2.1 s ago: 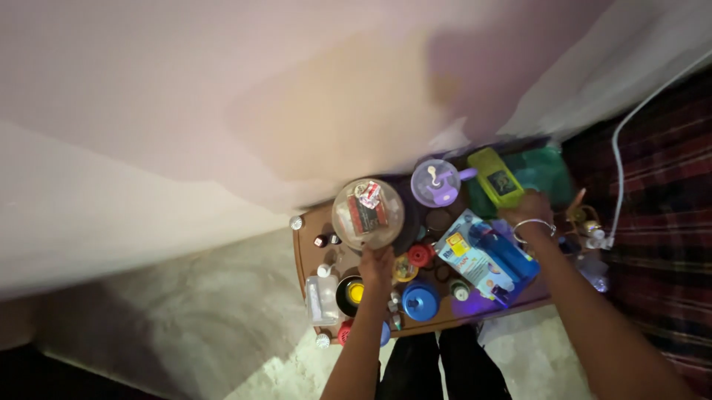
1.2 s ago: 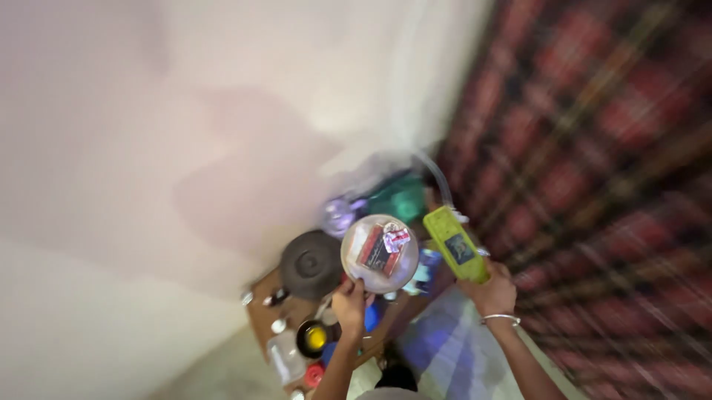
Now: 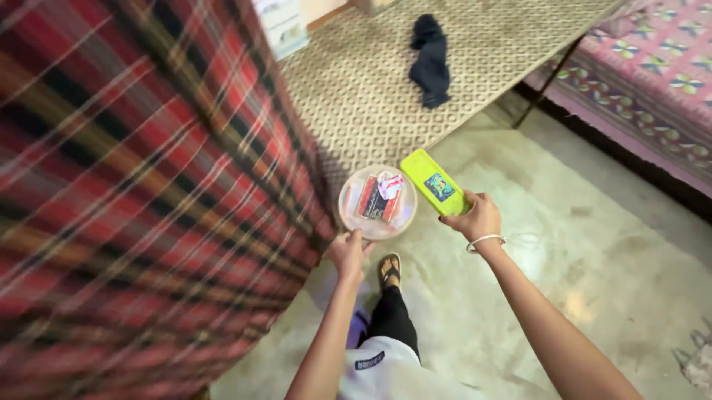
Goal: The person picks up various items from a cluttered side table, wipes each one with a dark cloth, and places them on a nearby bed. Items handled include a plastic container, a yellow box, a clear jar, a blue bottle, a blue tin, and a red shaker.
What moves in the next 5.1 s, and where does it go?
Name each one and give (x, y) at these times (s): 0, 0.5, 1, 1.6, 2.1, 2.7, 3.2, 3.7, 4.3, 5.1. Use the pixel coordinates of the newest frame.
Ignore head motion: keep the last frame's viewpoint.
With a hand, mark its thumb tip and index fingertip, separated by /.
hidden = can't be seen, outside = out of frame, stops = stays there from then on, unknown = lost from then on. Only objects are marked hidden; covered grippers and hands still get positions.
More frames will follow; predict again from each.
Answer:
round clear plastic container: (378, 202) (379, 149) (415, 92) (432, 87) (441, 90) (451, 91) (462, 73) (444, 75) (477, 67) (448, 82)
yellow-green pencil box: (435, 184) (427, 150) (404, 174) stops
dark cloth: (429, 62) (429, 62) (471, 61) outside outside outside outside outside outside outside
small pink and white packet: (389, 186) (391, 131) (427, 71) (447, 70) hidden hidden hidden hidden hidden hidden
left hand: (359, 230)/(363, 233) (368, 169)/(367, 164) (400, 112)/(399, 107) (441, 85)/(426, 73) (411, 103)/(404, 91) (435, 97)/(428, 95) (440, 75)/(431, 69) (423, 88)/(415, 80) (449, 54)/(448, 44) (419, 72)/(422, 70)
right hand: (443, 220)/(463, 195) (434, 166)/(450, 149) (468, 74)/(472, 79) outside/(470, 8) (450, 79)/(434, 60) (463, 83)/(444, 78) (478, 46)/(474, 34) (492, 61)/(491, 49) (512, 37)/(495, 37) (504, 51)/(509, 24)

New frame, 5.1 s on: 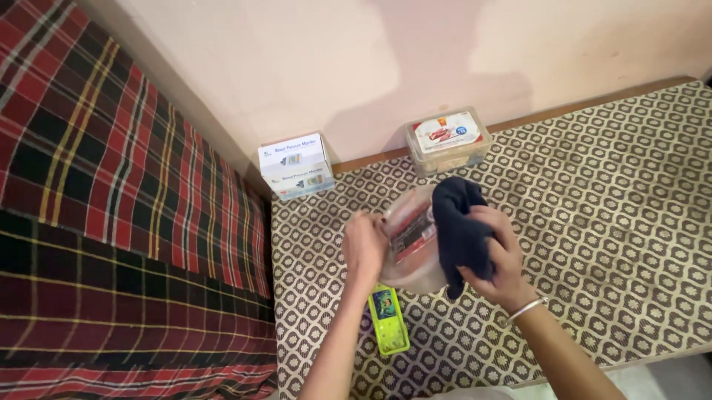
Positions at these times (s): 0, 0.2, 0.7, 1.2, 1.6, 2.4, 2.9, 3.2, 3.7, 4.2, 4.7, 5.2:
round clear plastic container: (419, 239) (406, 238) (397, 216) (414, 213) (372, 208) (298, 244) (290, 286) stops
yellow-green pencil box: (387, 314) (387, 314) (387, 314) (387, 314) (387, 314) (387, 314) (387, 314) (387, 314) (383, 282) (406, 267) (397, 253) (392, 257)
dark cloth: (461, 231) (444, 242) (440, 210) (412, 292) (411, 288) (431, 255) (434, 255) (436, 254) (434, 245) (410, 258) (392, 241) (428, 221)
small pink and white packet: hidden hidden hidden hidden hidden hidden (287, 244) (298, 240) (295, 288) stops
left hand: (380, 225)/(386, 221) (377, 216)/(375, 213) (370, 215)/(364, 207) (379, 224)/(379, 208) (344, 232)/(341, 212) (277, 270)/(271, 261) (299, 262)/(290, 253) (307, 256)/(300, 245) (395, 279)/(359, 281) (408, 267)/(390, 246) (394, 264)/(382, 241) (363, 257)/(373, 230)
right hand: (460, 259)/(471, 228) (444, 222)/(461, 205) (444, 195)/(449, 176) (424, 217)/(414, 195) (408, 238)/(386, 254) (430, 221)/(413, 226) (436, 220)/(416, 226) (440, 220)/(419, 225) (442, 211)/(423, 213) (407, 251)/(402, 238) (395, 257)/(397, 238) (441, 197)/(433, 202)

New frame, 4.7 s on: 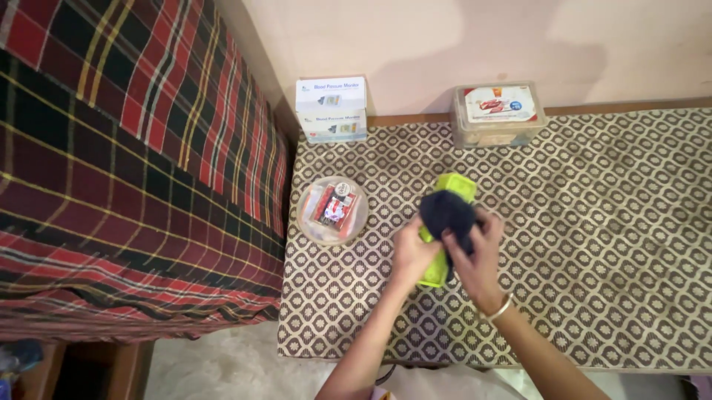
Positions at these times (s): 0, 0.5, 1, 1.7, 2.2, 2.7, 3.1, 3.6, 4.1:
yellow-green pencil box: (444, 230) (443, 250) (445, 241) (463, 254) (457, 251) (447, 214) (473, 221) (429, 155) (442, 139)
dark cloth: (449, 220) (502, 215) (449, 239) (491, 221) (479, 214) (456, 252) (490, 202) (464, 233) (457, 258)
left hand: (439, 243)/(436, 214) (419, 228)/(439, 203) (428, 220)/(438, 199) (444, 215)/(468, 225) (428, 210)/(443, 214) (420, 191)/(450, 187) (449, 201)/(472, 211) (409, 155)/(412, 150) (423, 140)/(413, 127)
right hand: (445, 237)/(456, 219) (530, 198)/(517, 200) (428, 258)/(436, 225) (502, 184)/(517, 168) (487, 208)/(490, 196) (470, 241)/(484, 211) (504, 168)/(498, 160) (472, 213)/(477, 198) (478, 169)/(456, 182)

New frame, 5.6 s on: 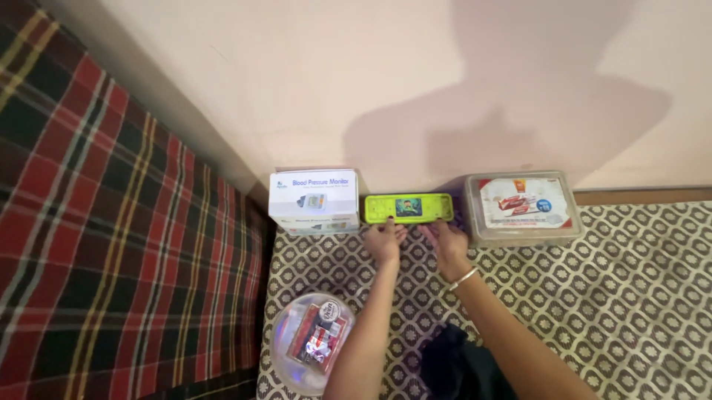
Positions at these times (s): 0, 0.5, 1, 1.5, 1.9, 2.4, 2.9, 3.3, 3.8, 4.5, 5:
yellow-green pencil box: (408, 208) (407, 205) (417, 197) (417, 202) (428, 207) (440, 206) (440, 206) (440, 206) (440, 206) hidden hidden
dark cloth: (462, 367) (462, 367) (462, 367) (462, 367) (462, 367) (462, 367) (485, 341) (458, 375) outside hidden hidden
rectangular plastic box with label: (521, 208) (521, 208) (521, 208) (518, 210) (523, 213) (539, 220) (539, 220) (539, 220) hidden hidden hidden
left hand: (390, 217)/(393, 223) (382, 219)/(387, 223) (394, 216)/(396, 226) (385, 216)/(386, 221) (387, 219)/(390, 222) (382, 225)/(382, 228) (460, 297)/(440, 277) (405, 363)/(395, 347) outside outside outside
right hand: (438, 219)/(433, 218) (431, 219)/(423, 219) (451, 234)/(451, 233) (556, 219)/(577, 218) (554, 221)/(575, 220) (553, 226)/(582, 228) (470, 267)/(465, 261) (418, 347)/(407, 323) outside outside outside

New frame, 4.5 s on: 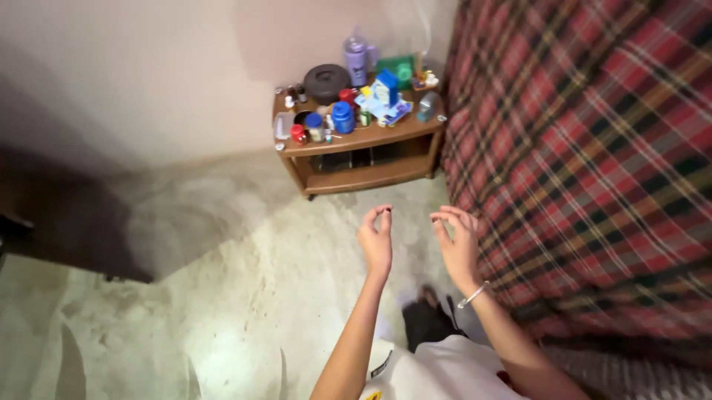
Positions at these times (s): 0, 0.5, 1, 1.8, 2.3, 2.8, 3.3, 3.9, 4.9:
clear jar with blue lid: (315, 126) (315, 126) (315, 126) (315, 126) (315, 126) (325, 124) (316, 99) (339, 83) (604, 239)
blue bottle: (343, 117) (343, 117) (343, 117) (343, 117) (343, 117) (346, 105) (348, 121) (359, 86) (625, 289)
left hand: (386, 211)/(388, 209) (370, 145)/(372, 143) (367, 114)/(365, 109) (354, 130)/(350, 124) (360, 143)/(360, 131) (330, 158)/(325, 136) (330, 133)/(318, 120) (348, 119)/(337, 103) (582, 285)/(614, 254)
right hand: (434, 225)/(433, 219) (410, 127)/(410, 123) (388, 97)/(387, 93) (376, 95)/(376, 91) (376, 99)/(376, 93) (347, 128)/(350, 109) (353, 140)/(349, 122) (359, 111)/(367, 91) (591, 291)/(654, 307)

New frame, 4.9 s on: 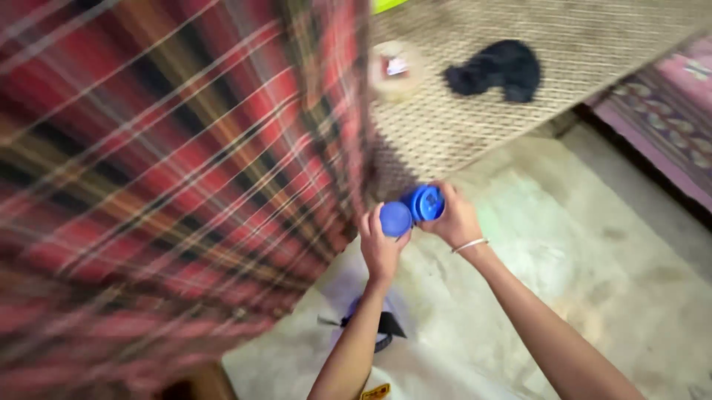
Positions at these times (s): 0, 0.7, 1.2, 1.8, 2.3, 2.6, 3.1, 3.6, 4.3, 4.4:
dark cloth: (498, 70) (540, 123) (535, 85) (534, 13) (520, 58) (501, 65) (492, 61) (488, 55) (472, 65) (471, 54)
clear jar with blue lid: (395, 220) (488, 118) (500, 83) (483, 31) (518, 16) (468, 22) outside outside outside outside
blue bottle: (426, 204) (445, 175) stops
left hand: (409, 228)/(381, 204) (492, 136)/(479, 106) (506, 101)/(489, 74) (494, 40)/(478, 35) (523, 35)/(496, 14) (471, 40)/(454, 8) outside outside (457, 119)/(429, 84) (459, 129)/(432, 93)
right hand: (418, 223)/(429, 185) (517, 150)/(520, 134) (541, 80)/(539, 73) (512, 37)/(508, 9) (531, 23)/(506, 36) (499, 43)/(484, 57) (492, 55)/(481, 69) (491, 56)/(481, 65) (466, 68)/(458, 73) (467, 60)/(458, 64)

